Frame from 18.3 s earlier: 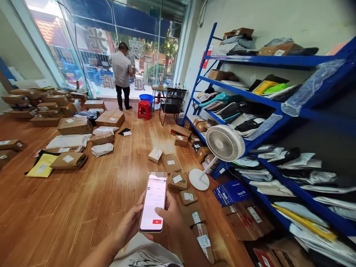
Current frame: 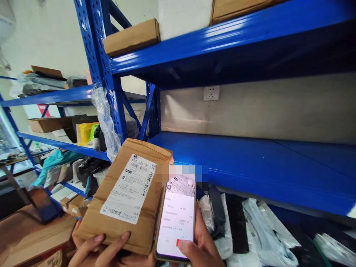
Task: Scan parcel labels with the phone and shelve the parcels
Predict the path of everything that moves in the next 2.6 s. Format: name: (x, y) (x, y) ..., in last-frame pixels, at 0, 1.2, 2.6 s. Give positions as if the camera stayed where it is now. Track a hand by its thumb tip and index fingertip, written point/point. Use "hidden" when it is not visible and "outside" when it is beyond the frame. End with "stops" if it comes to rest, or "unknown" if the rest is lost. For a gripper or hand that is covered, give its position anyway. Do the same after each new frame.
smartphone: (177, 216) (183, 216) (186, 219)
taped brown parcel with white shipping label: (128, 194) (120, 191) (128, 188)
left hand: (151, 226)/(127, 239) (148, 231)/(121, 235) (155, 225)/(133, 234)
right hand: (177, 240)/(182, 194) (182, 237)/(186, 193) (186, 235)/(190, 196)

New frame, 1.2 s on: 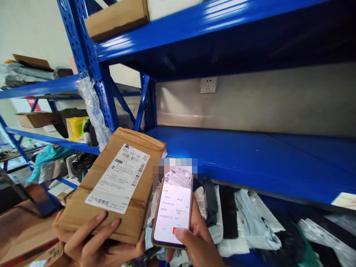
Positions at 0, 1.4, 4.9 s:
taped brown parcel with white shipping label: (115, 185) (120, 183) (186, 140)
left hand: (140, 223)/(111, 228) (145, 218)/(122, 227) unknown

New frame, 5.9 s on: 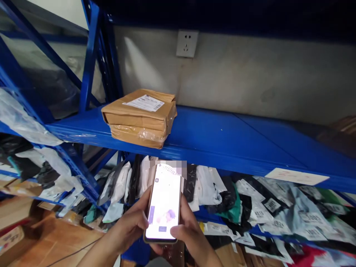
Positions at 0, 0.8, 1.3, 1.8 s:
left hand: (146, 225)/(162, 180) (150, 228)/(163, 180) (151, 223)/(163, 179) (153, 226)/(162, 180)
right hand: (170, 228)/(166, 189) (172, 226)/(169, 185) (173, 230)/(169, 187) (169, 218)/(170, 190)

